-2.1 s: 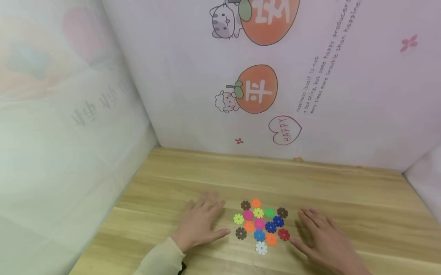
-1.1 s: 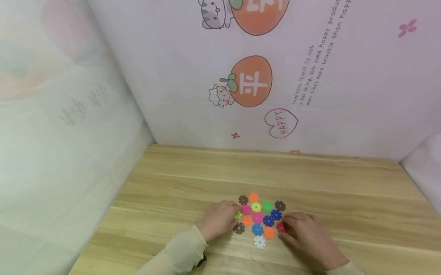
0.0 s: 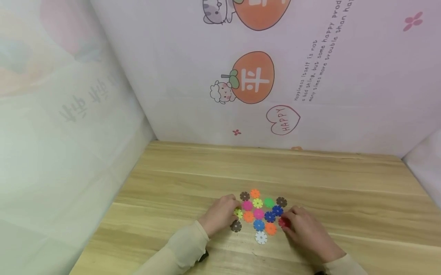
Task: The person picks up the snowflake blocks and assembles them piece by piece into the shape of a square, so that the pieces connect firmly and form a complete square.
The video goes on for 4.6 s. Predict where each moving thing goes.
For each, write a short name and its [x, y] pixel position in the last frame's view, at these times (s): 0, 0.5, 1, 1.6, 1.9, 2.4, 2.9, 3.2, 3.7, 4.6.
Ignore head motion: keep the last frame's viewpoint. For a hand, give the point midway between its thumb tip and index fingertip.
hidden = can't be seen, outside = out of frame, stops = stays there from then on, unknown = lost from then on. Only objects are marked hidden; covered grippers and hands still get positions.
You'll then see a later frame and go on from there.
yellow snowflake block: [238, 213] [237, 214] [237, 212] [243, 212] [244, 213] [247, 216] [249, 217] [250, 218] [246, 217] [237, 216]
red snowflake block: [283, 222] [282, 220] [284, 220] [282, 217] [277, 216] [261, 217] [258, 217] [258, 217] [254, 216] [245, 216]
left hand: [243, 214] [242, 214] [241, 211] [247, 210] [248, 212] [252, 215] [253, 216] [254, 216] [251, 216] [242, 215]
right hand: [287, 225] [287, 222] [288, 224] [287, 219] [281, 219] [266, 220] [264, 221] [263, 221] [261, 221] [262, 235]

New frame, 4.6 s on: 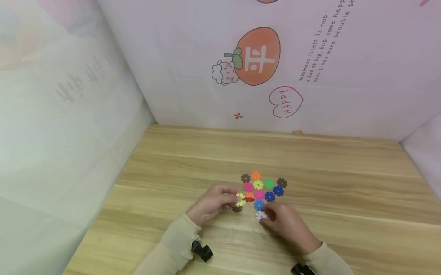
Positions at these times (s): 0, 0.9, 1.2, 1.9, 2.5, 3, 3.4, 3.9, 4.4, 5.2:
red snowflake block: [248, 199] [250, 199] [251, 201] [252, 204] [252, 205] [253, 207] [251, 205] [248, 203] stops
white snowflake block: [261, 216] [266, 216] [267, 213] [266, 207] [262, 207] [261, 208] [259, 206] [257, 203] stops
right hand: [265, 217] [268, 216] [271, 212] [270, 205] [266, 204] [265, 205] [264, 203] [275, 207] [278, 207] [278, 210]

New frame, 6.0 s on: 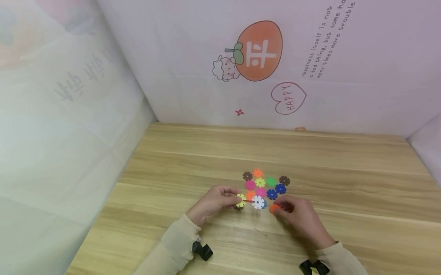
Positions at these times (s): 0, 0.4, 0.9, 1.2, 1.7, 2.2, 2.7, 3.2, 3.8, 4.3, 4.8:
yellow snowflake block: [240, 200] [242, 201] [241, 201] [243, 201] [242, 201] [242, 200] [238, 210] [231, 219] [230, 227] [226, 222] [228, 222]
red snowflake block: [248, 201] [249, 202] [250, 202] [251, 202] [251, 201] [250, 202] [248, 209] [239, 215] [235, 220] [229, 215] [231, 214]
white snowflake block: [258, 202] [259, 203] [259, 203] [260, 204] [259, 203] [259, 203] [256, 208] [248, 212] [241, 213] [234, 205] [235, 205]
orange snowflake block: [274, 208] [273, 205] [270, 204] [269, 204] [267, 202] [267, 202] [265, 206] [256, 209] [243, 204] [236, 197] [237, 196]
left hand: [246, 199] [246, 199] [247, 199] [248, 200] [247, 199] [247, 200] [246, 205] [252, 209] [247, 208] [239, 202] [240, 202]
right hand: [278, 208] [277, 207] [276, 206] [274, 206] [274, 205] [272, 205] [269, 207] [261, 210] [254, 204] [243, 205] [242, 207]

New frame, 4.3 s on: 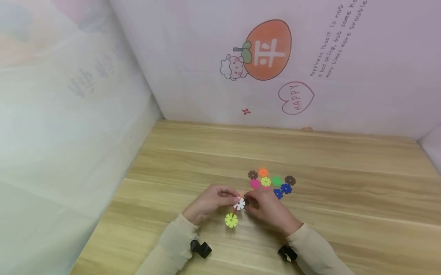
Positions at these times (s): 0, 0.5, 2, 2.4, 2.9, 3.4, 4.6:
yellow snowflake block: [231, 220] [233, 220] [238, 224] [236, 226] [236, 227] [236, 227] [236, 238]
red snowflake block: [234, 212] [236, 212] [243, 216] [241, 219] [242, 220] [242, 220] [241, 231]
white snowflake block: [239, 203] [240, 203] [248, 208] [246, 211] [248, 213] [248, 213] [247, 223]
orange snowflake block: [242, 196] [243, 194] [252, 200] [252, 203] [253, 204] [254, 203] [253, 214]
brown snowflake block: [247, 202] hidden [261, 194] [259, 195] [260, 195] [261, 196] [256, 205]
left hand: [244, 200] [245, 200] [254, 205] [253, 207] [255, 208] [255, 208] [260, 207]
right hand: [248, 204] [247, 205] [264, 192] [262, 193] [263, 194] [262, 196] [260, 205]

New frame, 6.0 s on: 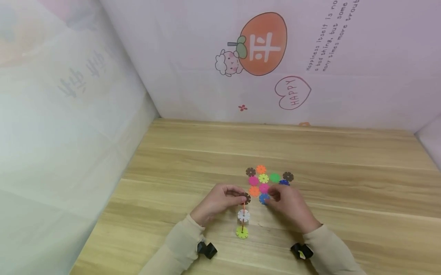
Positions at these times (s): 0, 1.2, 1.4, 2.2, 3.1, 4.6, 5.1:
right hand: [270, 198] [270, 200] [268, 200] [263, 202] [262, 202] [264, 196] [294, 177]

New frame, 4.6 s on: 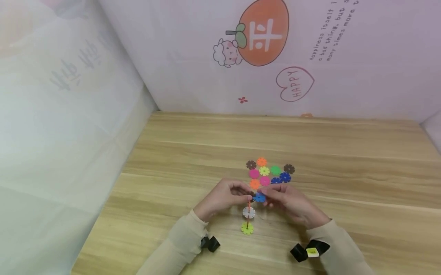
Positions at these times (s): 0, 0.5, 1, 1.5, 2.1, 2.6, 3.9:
brown snowflake block: [289, 169] [289, 169] [287, 170] [288, 173] [285, 183] [269, 197] [261, 200]
right hand: [264, 192] [295, 173] [294, 168] [293, 172] [290, 183] [276, 194] [266, 197]

